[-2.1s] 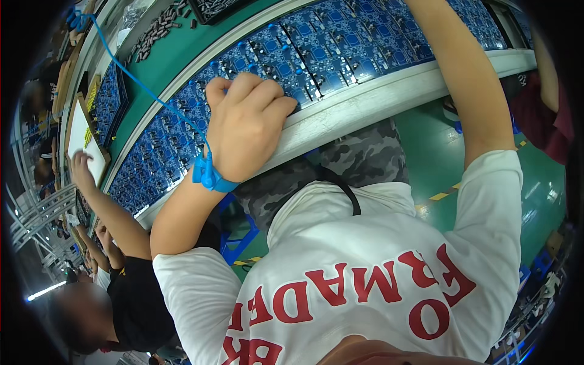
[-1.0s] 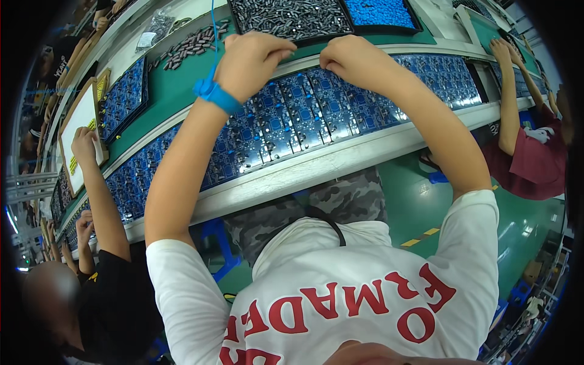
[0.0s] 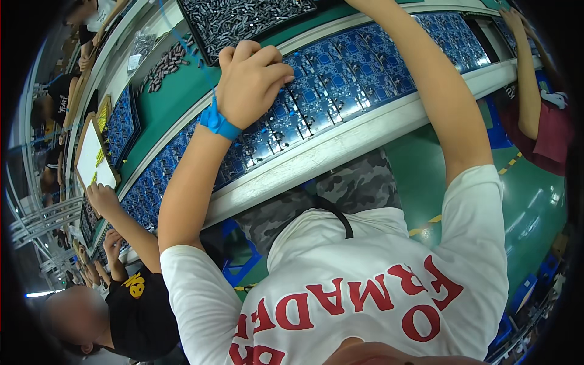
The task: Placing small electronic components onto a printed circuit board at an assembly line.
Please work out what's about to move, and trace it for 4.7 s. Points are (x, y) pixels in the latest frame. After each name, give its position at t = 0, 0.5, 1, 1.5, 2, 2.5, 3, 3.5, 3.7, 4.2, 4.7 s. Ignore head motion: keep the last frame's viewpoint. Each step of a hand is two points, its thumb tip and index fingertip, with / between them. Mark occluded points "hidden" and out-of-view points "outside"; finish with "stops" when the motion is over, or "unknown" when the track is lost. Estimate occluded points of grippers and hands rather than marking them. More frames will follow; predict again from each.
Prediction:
small black capacitor: hidden hidden hidden hidden (284, 81) (285, 88) (286, 90) (295, 100) (306, 100) hidden hidden
left hand: (287, 78)/(288, 76) (291, 82)/(292, 78) (243, 21)/(237, 24) (253, 54)/(259, 48) (275, 83)/(280, 74) (277, 89)/(283, 80) (278, 92)/(283, 82) (283, 105)/(297, 92) (290, 102)/(308, 95) (293, 104)/(308, 100) (275, 77)/(292, 69)
right hand: outside outside (312, 57)/(309, 51) (314, 70)/(311, 65) (313, 73)/(311, 69) (313, 72)/(307, 71) (314, 69)/(312, 67) (310, 57)/(310, 54) outside outside outside

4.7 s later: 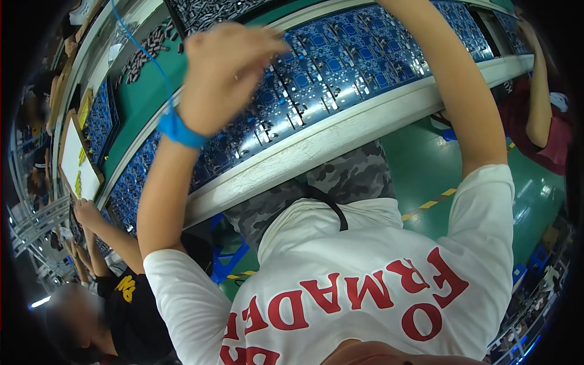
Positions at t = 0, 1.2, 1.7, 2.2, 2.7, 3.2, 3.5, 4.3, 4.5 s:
small black capacitor: hidden (272, 79) (308, 118) (308, 118) hidden hidden hidden hidden hidden
blue circuit board panel: (467, 32) (467, 32) (467, 32) (467, 32) (467, 32) (467, 32) (467, 32) (444, 31) (443, 32)
left hand: (263, 58)/(282, 50) (262, 83)/(270, 74) (292, 117)/(299, 114) (285, 119)/(301, 109) (291, 117)/(306, 108) (235, 1)/outside outside (249, 41)/(249, 43) (256, 44)/(259, 45)
right hand: outside (331, 83)/(325, 79) outside outside outside (324, 16)/(319, 11) (320, 16)/(309, 9) (450, 48)/(456, 33) (447, 51)/(451, 36)

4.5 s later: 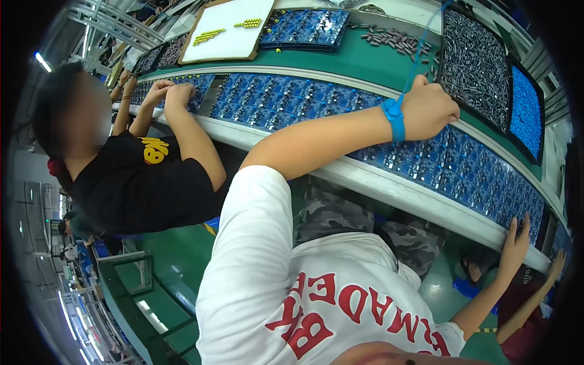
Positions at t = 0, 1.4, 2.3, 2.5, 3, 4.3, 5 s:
small black capacitor: hidden hidden hidden hidden (464, 137) (457, 171) hidden
blue circuit board panel: (525, 208) (535, 223) stops
left hand: (450, 120)/(449, 121) (457, 143)/(463, 146) (484, 95)/(482, 93) (479, 82)/(475, 80) (461, 134)/(464, 133) (451, 161)/(458, 169) (476, 96)/(483, 95)
right hand: (516, 221)/(525, 215) (532, 126)/(531, 127) (473, 162)/(472, 156) (475, 158)/(474, 154) (476, 162)/(475, 159) (536, 126)/(535, 125) (473, 186)/(472, 180)

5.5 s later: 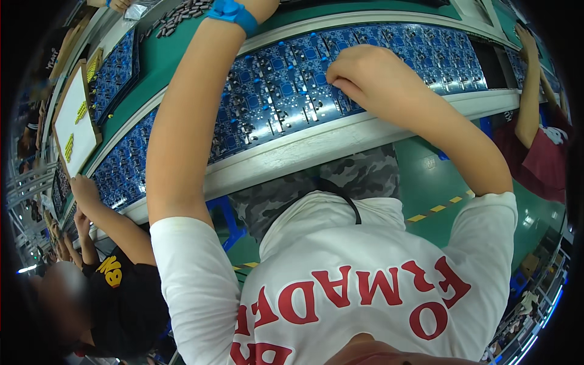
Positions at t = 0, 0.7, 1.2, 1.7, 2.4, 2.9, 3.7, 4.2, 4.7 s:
small black capacitor: hidden (314, 19) (309, 85) (316, 118) hidden hidden hidden hidden hidden
small black capacitor: hidden hidden hidden hidden hidden hidden (296, 14) (303, 19) (309, 35)
left hand: outside (295, 20)/(308, 11) (299, 84)/(307, 77) (308, 117)/(317, 111) (308, 91)/(319, 83) outside (291, 11)/(299, 10) (298, 18)/(306, 13) (302, 32)/(309, 28)
right hand: (341, 83)/(337, 77) (345, 93)/(341, 90) outside outside outside (354, 24)/(351, 20) (350, 28)/(350, 29) (346, 28)/(346, 28) (349, 21)/(346, 22)

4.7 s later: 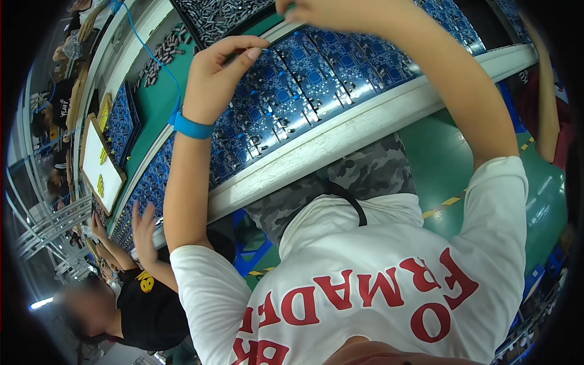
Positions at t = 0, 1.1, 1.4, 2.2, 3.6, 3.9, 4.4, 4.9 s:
left hand: (257, 50)/(264, 42) (286, 61)/(293, 60) (274, 69)/(281, 70) outside (287, 93)/(291, 90) (267, 54)/(272, 45) (233, 3)/(229, 7) (261, 77)/(268, 70)
right hand: (301, 20)/(301, 21) outside (300, 10)/(296, 7) (305, 59)/(304, 53) outside outside (330, 79)/(318, 75) (326, 83)/(321, 78)

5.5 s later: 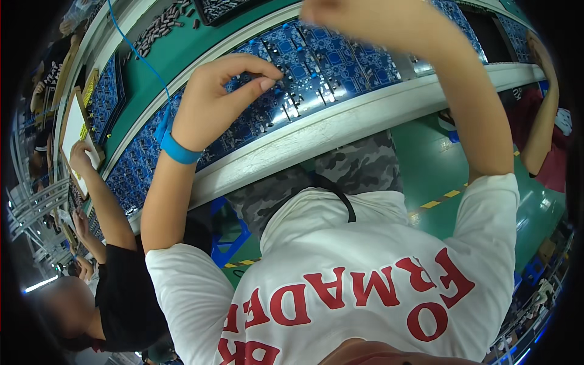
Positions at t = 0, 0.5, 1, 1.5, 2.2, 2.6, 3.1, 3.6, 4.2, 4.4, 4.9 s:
small black capacitor: (278, 81) (312, 109) hidden hidden hidden hidden hidden hidden hidden hidden hidden
small black capacitor: hidden hidden hidden hidden (296, 23) (302, 30) (317, 37) hidden hidden hidden hidden
left hand: (268, 84)/(276, 75) (294, 107)/(312, 102) (289, 112)/(319, 106) outside (286, 24)/(298, 16) (293, 29)/(301, 25) (311, 33)/(315, 31) (314, 35)/(320, 34) (320, 33)/(326, 30) (303, 2)/outside outside
right hand: (321, 20)/(323, 18) outside outside outside (331, 9)/(331, 9) (332, 10)/(329, 9) outside outside outside outside (352, 33)/(347, 30)

